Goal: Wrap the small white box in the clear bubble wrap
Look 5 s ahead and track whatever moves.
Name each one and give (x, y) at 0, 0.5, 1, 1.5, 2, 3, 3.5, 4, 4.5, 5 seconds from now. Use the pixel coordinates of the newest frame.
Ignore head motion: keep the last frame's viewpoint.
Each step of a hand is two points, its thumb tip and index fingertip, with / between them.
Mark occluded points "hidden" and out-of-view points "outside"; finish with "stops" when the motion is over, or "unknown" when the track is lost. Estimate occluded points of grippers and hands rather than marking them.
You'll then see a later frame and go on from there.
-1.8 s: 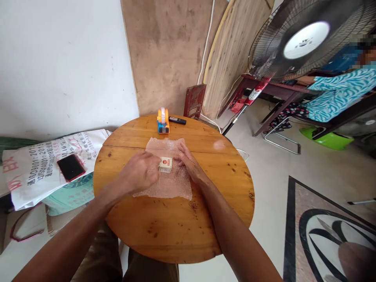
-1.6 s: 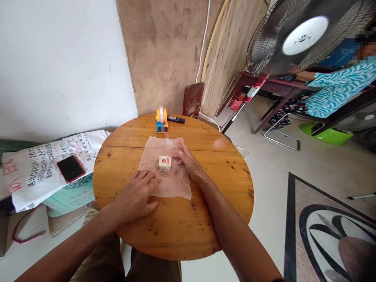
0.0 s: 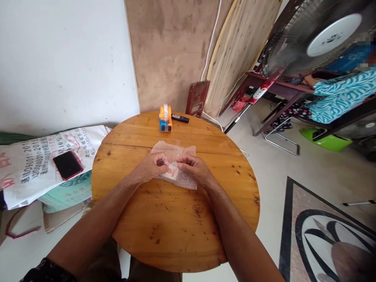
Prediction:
clear bubble wrap sheet: (173, 164) (174, 165) (174, 164) (173, 161) (170, 161) (171, 161) (177, 161) (181, 165) stops
left hand: (169, 169)/(166, 166) (169, 168)/(166, 161) (167, 166)/(167, 162) (170, 166)/(168, 162) (155, 165)/(157, 161) (159, 164)/(154, 164) (167, 168)/(166, 167) (171, 172)/(171, 174) (171, 169)/(173, 170) (171, 169)/(173, 170)
right hand: (178, 164)/(178, 163) (178, 164)/(179, 164) (179, 162)/(179, 159) (169, 174)/(167, 169) (167, 176)/(167, 170) (166, 175)/(165, 171) (166, 177)/(168, 155) (179, 172)/(177, 158) (189, 167)/(204, 182) (188, 171)/(192, 174)

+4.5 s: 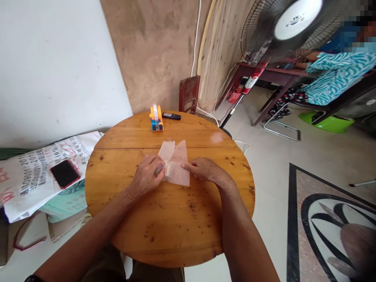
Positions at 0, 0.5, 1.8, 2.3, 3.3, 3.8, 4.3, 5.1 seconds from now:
clear bubble wrap sheet: (175, 164) (172, 163) (164, 159) (163, 160) (167, 159) stops
left hand: (162, 167)/(164, 167) (162, 167)/(165, 168) (161, 170)/(162, 158) (159, 172)/(161, 153) (159, 173)/(170, 159) (160, 173)/(169, 163) stops
right hand: (180, 164)/(196, 176) (180, 168)/(184, 170) (172, 167)/(166, 150) (172, 159)/(172, 148) (170, 161)/(166, 150) (178, 144)/(176, 136) (173, 140)/(172, 141) (172, 145)/(175, 143)

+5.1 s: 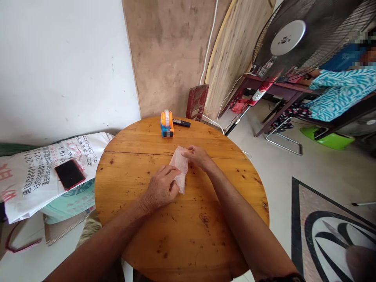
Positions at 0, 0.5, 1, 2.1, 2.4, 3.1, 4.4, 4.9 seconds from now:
small white box: (176, 176) (176, 176) (176, 176) (174, 178) (176, 180) (173, 182) (174, 190) (172, 188)
clear bubble wrap sheet: (179, 168) (179, 170) (179, 167) (176, 178) (176, 180) (174, 181) (175, 188) (173, 186)
left hand: (172, 183)/(182, 174) (172, 183)/(182, 175) (172, 182)/(180, 174) (174, 177)/(172, 161) (173, 179)/(178, 173) (172, 189)/(181, 178) (178, 187)/(179, 182) (177, 181)/(180, 178)
right hand: (183, 153)/(185, 151) (179, 156)/(180, 147) (180, 152)/(182, 145) (179, 176)/(180, 157) (180, 183)/(180, 161) (181, 187)/(177, 165) (178, 181)/(179, 163) (180, 180)/(182, 164)

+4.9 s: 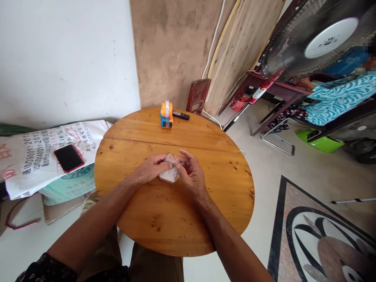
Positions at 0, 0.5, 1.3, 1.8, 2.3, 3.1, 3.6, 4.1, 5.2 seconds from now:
small white box: (169, 172) (170, 171) (174, 170) (175, 176) (176, 178) (174, 176) (174, 174) (172, 171) (172, 169)
clear bubble wrap sheet: (170, 170) (170, 168) (174, 168) (175, 174) (176, 176) (173, 175) (172, 173) (171, 171) (170, 169)
left hand: (174, 165)/(177, 164) (173, 160)/(176, 166) (178, 168)/(180, 162) (178, 174)/(180, 169) (178, 177)/(181, 170) (175, 172)/(178, 168) (173, 169)/(175, 168) (173, 166)/(173, 166) (172, 162)/(172, 164)
right hand: (176, 165)/(179, 151) (170, 171)/(178, 149) (178, 163)/(182, 148) (183, 159)/(186, 149) (184, 159)/(187, 150) (178, 163)/(178, 154) (179, 163)/(176, 155) (179, 163)/(174, 158) (179, 164)/(172, 160)

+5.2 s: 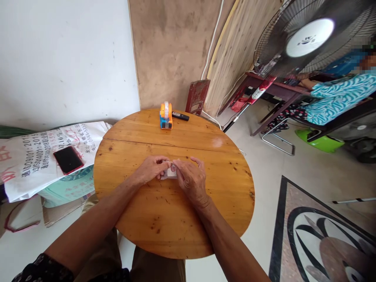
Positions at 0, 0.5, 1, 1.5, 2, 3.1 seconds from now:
left hand: (171, 163)/(171, 165) (174, 161)/(173, 166) (173, 161)/(172, 164) (172, 160)/(172, 163) (172, 161)/(172, 162) (164, 159)/(165, 156)
right hand: (178, 166)/(171, 162) (179, 166)/(170, 163) (178, 166)/(170, 164) (185, 164)/(179, 157) (184, 164)/(179, 156) (177, 171)/(175, 156)

